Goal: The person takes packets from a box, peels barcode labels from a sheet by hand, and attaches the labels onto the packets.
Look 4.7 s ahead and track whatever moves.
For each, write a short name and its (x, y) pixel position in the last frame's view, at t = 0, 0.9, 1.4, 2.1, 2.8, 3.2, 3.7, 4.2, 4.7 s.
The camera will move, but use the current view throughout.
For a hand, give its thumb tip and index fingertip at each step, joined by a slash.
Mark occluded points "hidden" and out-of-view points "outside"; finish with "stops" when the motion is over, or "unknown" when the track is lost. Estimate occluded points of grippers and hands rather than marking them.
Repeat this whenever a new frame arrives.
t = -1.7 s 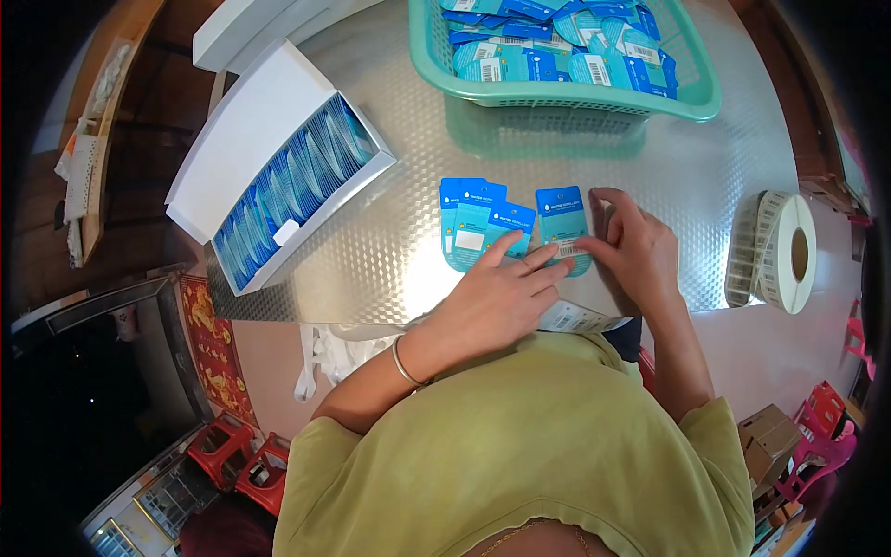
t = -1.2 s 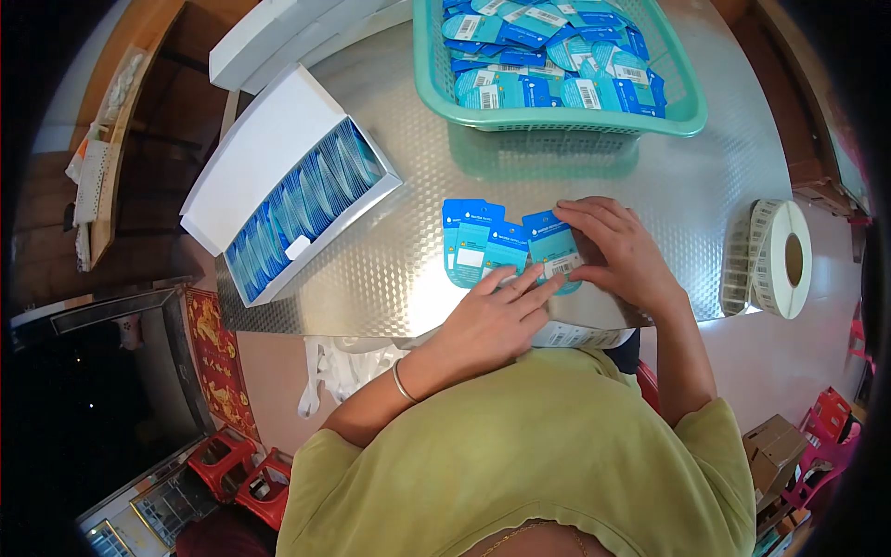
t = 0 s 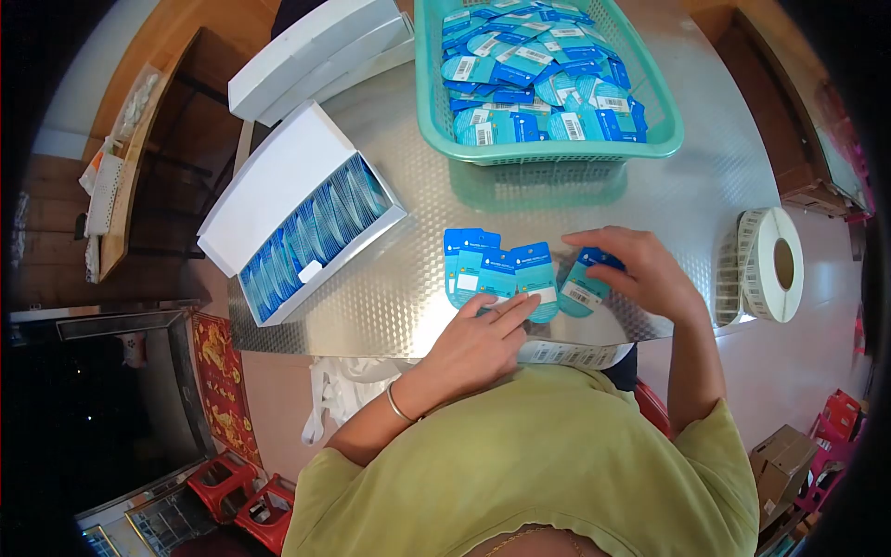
white barcode label strip: (568, 355) (527, 351) (521, 358) (538, 357) (555, 355) stops
small barcode label: hidden hidden (533, 352) (536, 299) (532, 273) (539, 284) stops
right hand: (594, 276)/(572, 239) (538, 356)/(505, 296) (531, 361)/(506, 324) (552, 294)/(549, 288) (548, 266)/(547, 267) (553, 278)/(554, 256) (549, 283)/(551, 246) stops

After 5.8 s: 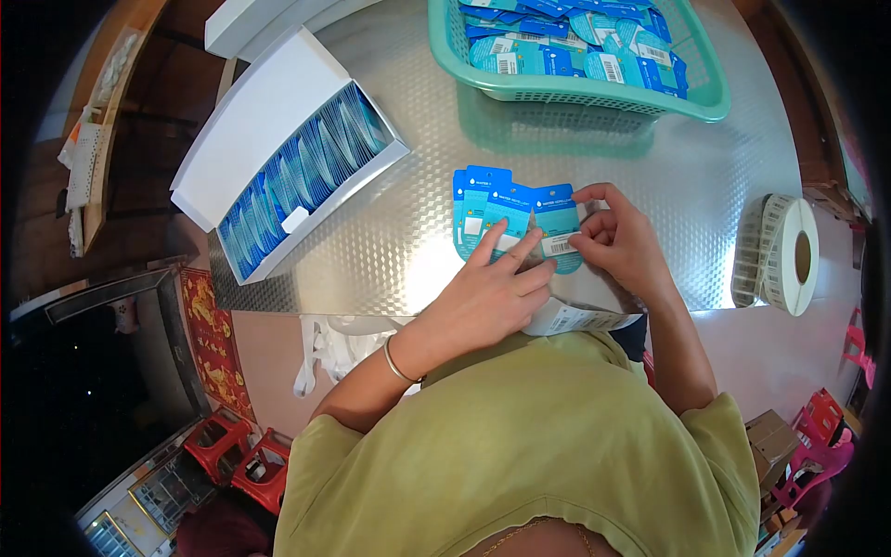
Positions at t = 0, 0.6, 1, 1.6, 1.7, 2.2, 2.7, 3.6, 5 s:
left hand: (521, 307)/(529, 294) (522, 307)/(531, 293) (521, 309)/(531, 295) (522, 307)/(535, 291) (524, 306)/(535, 290) (526, 308)/(536, 290) (525, 309)/(538, 290) (528, 308)/(540, 289) (536, 214)/(538, 185)
right hand: (575, 239)/(576, 199) (574, 241)/(577, 204) (574, 242)/(577, 205) (572, 245)/(577, 208) (569, 245)/(576, 206) (594, 246)/(594, 191) (581, 261)/(566, 189) (588, 264)/(590, 226) (581, 252)/(578, 186)

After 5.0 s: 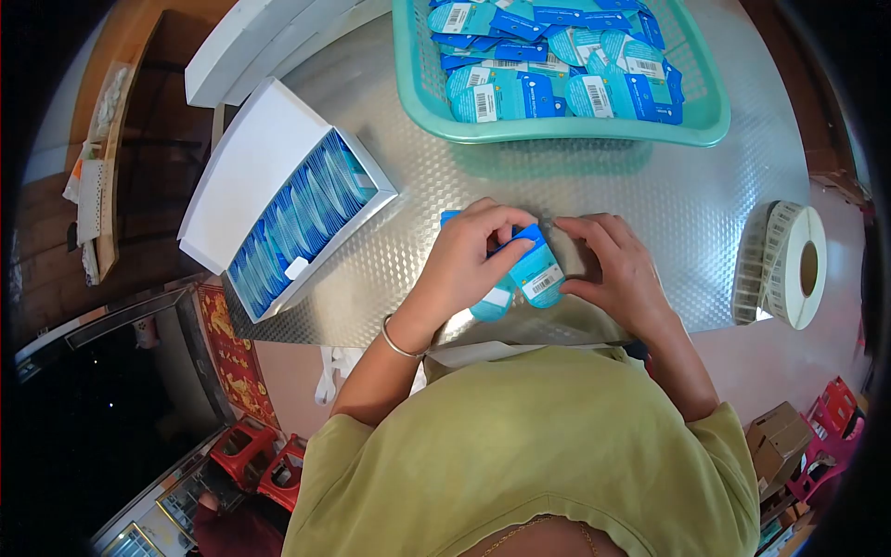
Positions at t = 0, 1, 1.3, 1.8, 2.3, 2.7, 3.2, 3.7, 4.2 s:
blue and teal packet: (533, 267) (520, 256) (521, 259) (519, 260) (640, 86) (626, 70) stops
blue and teal packet: (493, 294) (493, 294) (493, 294) (493, 294) (501, 291) (533, 272) (535, 273) (546, 273) (546, 273)
white barcode label strip: (529, 352) (529, 352) (529, 352) (529, 352) (529, 352) (529, 352) (531, 365) (522, 366) (495, 370)
small barcode label: (542, 281) (534, 273) (534, 278) (533, 280) (583, 169) (618, 70) stops
left hand: (522, 253)/(524, 223) (497, 229)/(503, 215) (495, 232)/(502, 218) (493, 233)/(505, 223) (484, 316)/(489, 302) (520, 311)/(530, 289) (511, 362)/(511, 350) (504, 352)/(509, 345) (498, 358)/(504, 352)
right hand: (570, 285)/(564, 222) (551, 248)/(536, 254) (551, 250)/(537, 262) (535, 281)/(526, 257) (647, 152)/(649, 90) (575, 266)/(557, 232) (555, 300)/(534, 271) (560, 335)/(551, 301) (523, 361)/(498, 346)

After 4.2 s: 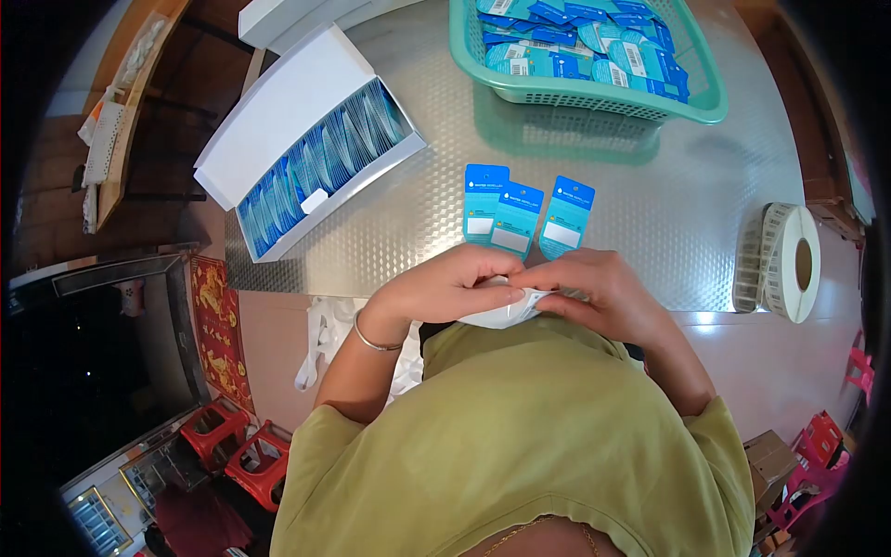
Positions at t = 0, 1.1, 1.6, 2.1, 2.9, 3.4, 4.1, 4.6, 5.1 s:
white barcode label strip: (512, 309) (582, 309) stops
small barcode label: (533, 299) (572, 225) (568, 224) (573, 230) (573, 227) (572, 229) (572, 228) (569, 227) (575, 231)
left hand: (517, 298)/(520, 297) (550, 293)/(540, 283) stops
right hand: (541, 305)/(519, 281) (585, 215)/(584, 217) (578, 216)/(579, 216) (585, 224)/(592, 190) (581, 223)/(590, 188) (581, 224)/(591, 191) (581, 224)/(590, 194) (585, 213)/(598, 180) (585, 241)/(562, 179)

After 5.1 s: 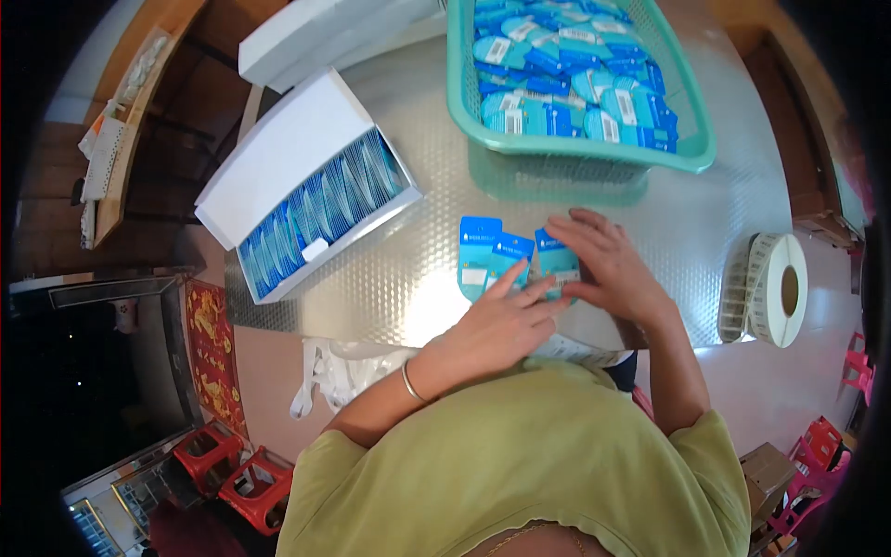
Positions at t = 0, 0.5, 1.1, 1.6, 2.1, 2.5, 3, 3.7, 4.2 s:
blue and teal packet: (558, 262) (585, 237) hidden hidden hidden hidden hidden hidden hidden
blue and teal packet: (508, 263) (508, 263) (502, 272) (554, 271) stops
white barcode label strip: (574, 351) (574, 351) (577, 350) (550, 329) (524, 327) (574, 354) stops
small barcode label: (564, 280) (576, 249) hidden hidden hidden hidden hidden hidden hidden
small barcode label: hidden hidden hidden (526, 320) (543, 309) (558, 266) (558, 257) (561, 284) (561, 284)
left hand: (538, 334)/(533, 328) (544, 353)/(539, 345) (540, 345)/(530, 341) (517, 300)/(524, 316) (521, 307)/(524, 320) (528, 340)/(524, 332) (526, 341)/(527, 334) (530, 341)/(532, 332) (533, 343)/(536, 330)
right hand: (573, 288)/(552, 231) (599, 240)/(585, 192) (512, 302)/(481, 269) (562, 305)/(545, 271) (553, 327)/(547, 314) (569, 257)/(562, 258) (569, 251)/(566, 249) (569, 280)/(572, 261) (568, 279)/(572, 262)

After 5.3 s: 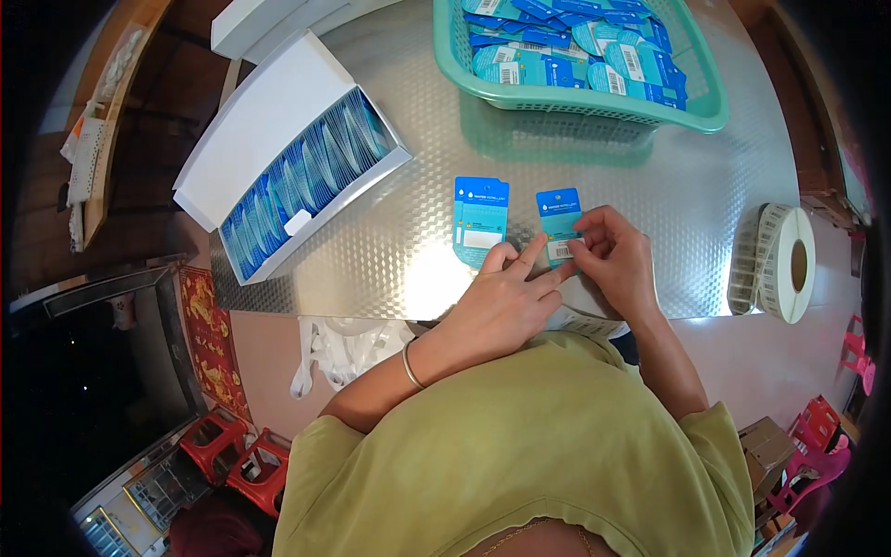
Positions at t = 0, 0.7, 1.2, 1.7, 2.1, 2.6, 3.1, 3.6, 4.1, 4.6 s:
blue and teal packet: (562, 228) (561, 227) (561, 230) (569, 239) (617, 40) (588, 5) stops
blue and teal packet: (480, 221) (480, 221) (480, 221) (480, 221) (480, 221) (484, 220) (545, 236) stops
white barcode label strip: (579, 323) (579, 323) (579, 323) (579, 323) (579, 323) (572, 326) (549, 316) (526, 307) (562, 318) (576, 326)
small barcode label: (564, 249) (563, 248) (566, 249) (568, 255) (595, 36) outside stops
small barcode label: hidden hidden hidden hidden hidden hidden hidden (537, 289) (553, 244) (550, 243)
left hand: (538, 311)/(538, 302) (538, 313)/(540, 302) (541, 313)/(541, 304) (524, 319)/(521, 313) (528, 320)/(535, 315) (536, 329)/(530, 317) (535, 312)/(534, 310) (523, 281)/(534, 287) (513, 301)/(511, 298) (526, 313)/(522, 306)
right hand: (573, 244)/(579, 228) (567, 249)/(579, 215) (593, 231)/(588, 187) (576, 251)/(554, 194) (662, 95)/(680, 38) (501, 277)/(473, 236) (562, 281)/(541, 241) (550, 296)/(540, 270) (569, 244)/(561, 236) (558, 239)/(557, 234)

